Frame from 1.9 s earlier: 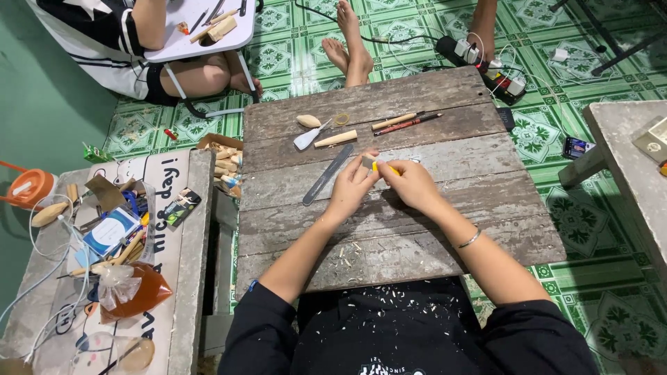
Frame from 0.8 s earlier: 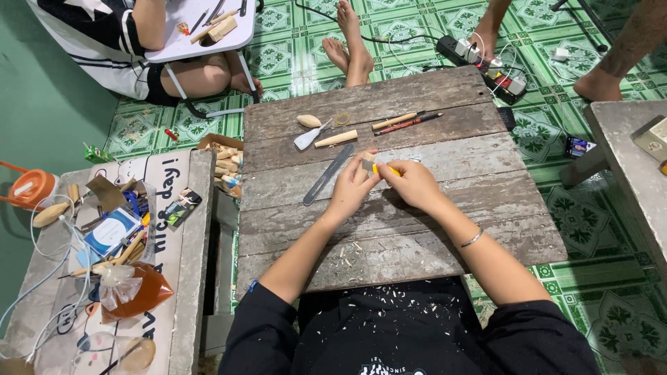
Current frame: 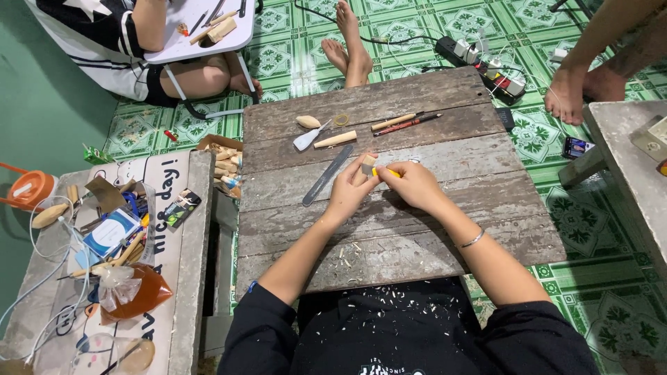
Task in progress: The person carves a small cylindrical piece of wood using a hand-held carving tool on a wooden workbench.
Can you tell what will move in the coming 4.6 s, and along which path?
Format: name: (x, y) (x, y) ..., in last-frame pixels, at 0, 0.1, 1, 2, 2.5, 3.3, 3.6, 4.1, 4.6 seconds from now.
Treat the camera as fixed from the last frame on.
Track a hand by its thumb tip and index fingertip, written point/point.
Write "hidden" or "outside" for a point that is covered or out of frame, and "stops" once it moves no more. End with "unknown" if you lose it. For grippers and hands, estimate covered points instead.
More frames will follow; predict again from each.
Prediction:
left hand: (384, 180)/(376, 155) (384, 177)/(375, 158) (381, 179)/(372, 144) (380, 183)/(375, 146) (382, 182)/(373, 145) (382, 176)/(368, 142) (382, 177)/(372, 143) (382, 179)/(377, 155) (379, 181)/(374, 149)

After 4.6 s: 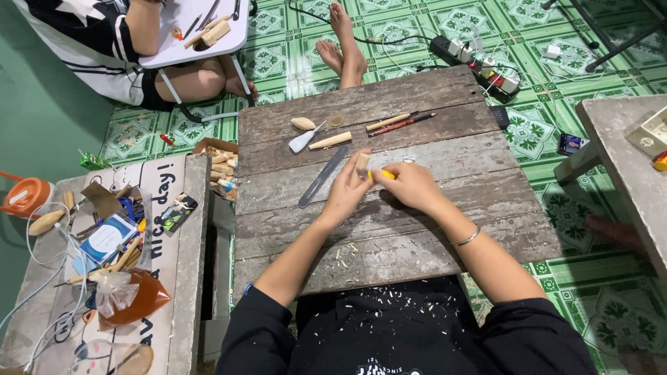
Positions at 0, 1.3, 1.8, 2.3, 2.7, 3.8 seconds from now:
small cylindrical wood piece: (361, 166) (350, 166) (343, 164) (333, 160) (339, 161) (356, 163)
yellow utility knife: (385, 174) (385, 173) (387, 171) (391, 161) (387, 158) (382, 171)
left hand: (377, 181)/(371, 149) (369, 168)/(368, 165) (365, 163)/(361, 164) (352, 156)/(351, 155) (360, 160)/(356, 166) (372, 165)/(371, 156)
right hand: (376, 175)/(381, 187) (376, 170)/(394, 186) (380, 164)/(398, 183) (386, 158)/(402, 175) (383, 161)/(390, 165) (378, 179)/(375, 166)

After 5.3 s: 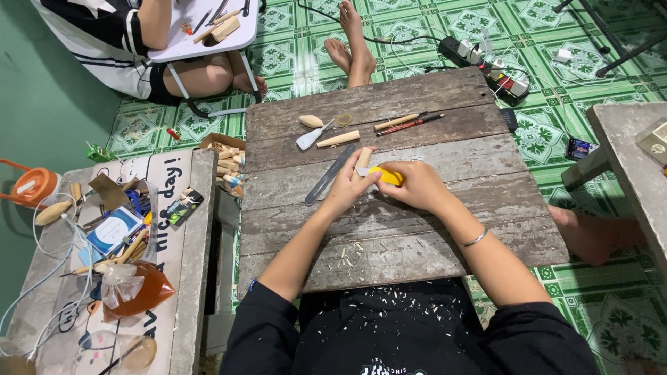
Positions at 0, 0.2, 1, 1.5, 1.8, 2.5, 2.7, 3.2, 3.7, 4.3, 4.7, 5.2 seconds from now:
small cylindrical wood piece: (362, 162) (362, 160) (361, 160) (359, 159) (357, 163) (359, 157) (360, 149) (371, 150) (365, 152) (355, 159) (354, 164) (354, 164)
left hand: (382, 176)/(374, 147) (380, 173)/(376, 148) (381, 173)/(374, 145) (380, 167)/(371, 143) (377, 163)/(371, 147) (376, 170)/(372, 145) (376, 161)/(373, 141) (385, 159)/(383, 135) (383, 164)/(378, 137) (377, 176)/(365, 146) (373, 176)/(360, 156) (378, 176)/(368, 169)
right hand: (381, 186)/(381, 171) (380, 184)/(381, 170) (380, 184)/(381, 170) (378, 181)/(378, 169) (378, 178)/(377, 164) (375, 184)/(374, 167) (378, 173)/(379, 157) (392, 178)/(386, 156) (387, 174)/(380, 157) (379, 183)/(374, 165) stops

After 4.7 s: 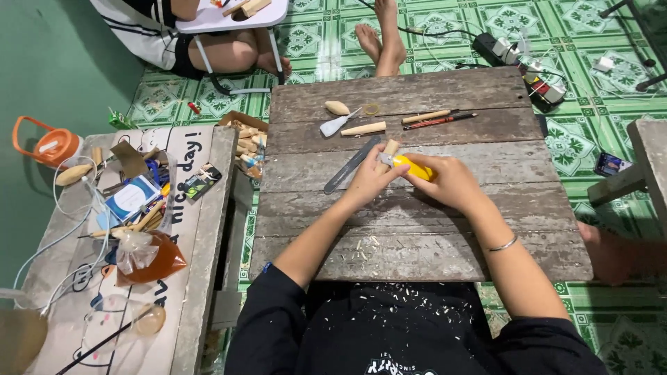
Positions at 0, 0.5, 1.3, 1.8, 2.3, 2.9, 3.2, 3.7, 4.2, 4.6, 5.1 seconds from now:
yellow utility knife: (411, 167) (411, 168) (410, 167) (409, 165) (411, 166) (411, 164) (410, 161) (410, 159) (432, 144) (413, 159) (410, 167)
left hand: (407, 169)/(394, 147) (415, 170)/(403, 162) (412, 169)/(397, 163) (413, 166)/(396, 162) (413, 164)/(391, 166) (414, 163)/(393, 167) (411, 156)/(390, 167) (410, 154)/(391, 163) (399, 156)/(393, 159) (387, 156)/(392, 143) (408, 167)/(396, 160)
right hand: (412, 179)/(407, 159) (414, 181)/(410, 162) (414, 181)/(409, 160) (411, 177)/(408, 156) (414, 180)/(410, 159) (414, 177)/(410, 157) (408, 173)/(406, 152) (404, 171)/(405, 149) (426, 152)/(432, 135) (413, 171)/(414, 153) (414, 179)/(418, 172)

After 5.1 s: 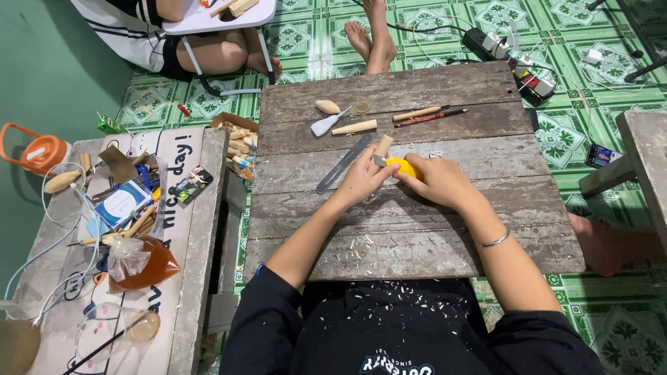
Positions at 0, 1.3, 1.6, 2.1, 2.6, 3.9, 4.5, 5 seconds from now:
yellow utility knife: (400, 167) (402, 168) (403, 166) (404, 165) (403, 162) (408, 155) (401, 166) (401, 167)
right hand: (405, 178)/(409, 171) (403, 181)/(410, 179) (403, 178)/(410, 176) (403, 177)/(409, 176) (399, 173)/(401, 161) (406, 168)/(414, 157) (404, 176)/(401, 160) (403, 177)/(401, 161)

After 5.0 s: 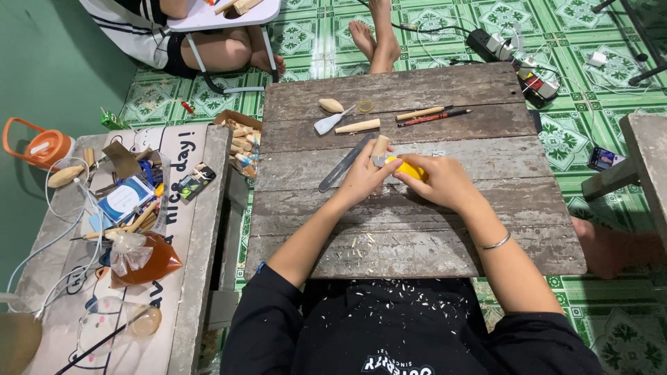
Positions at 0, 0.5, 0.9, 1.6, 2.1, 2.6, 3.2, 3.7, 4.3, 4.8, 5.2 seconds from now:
left hand: (402, 164)/(392, 150) (401, 165)/(392, 144) (399, 166)/(389, 132) (398, 165)/(385, 125) (397, 165)/(387, 127) (401, 162)/(389, 128) (403, 167)/(394, 137) (398, 168)/(382, 134) (398, 158)/(383, 164) stops

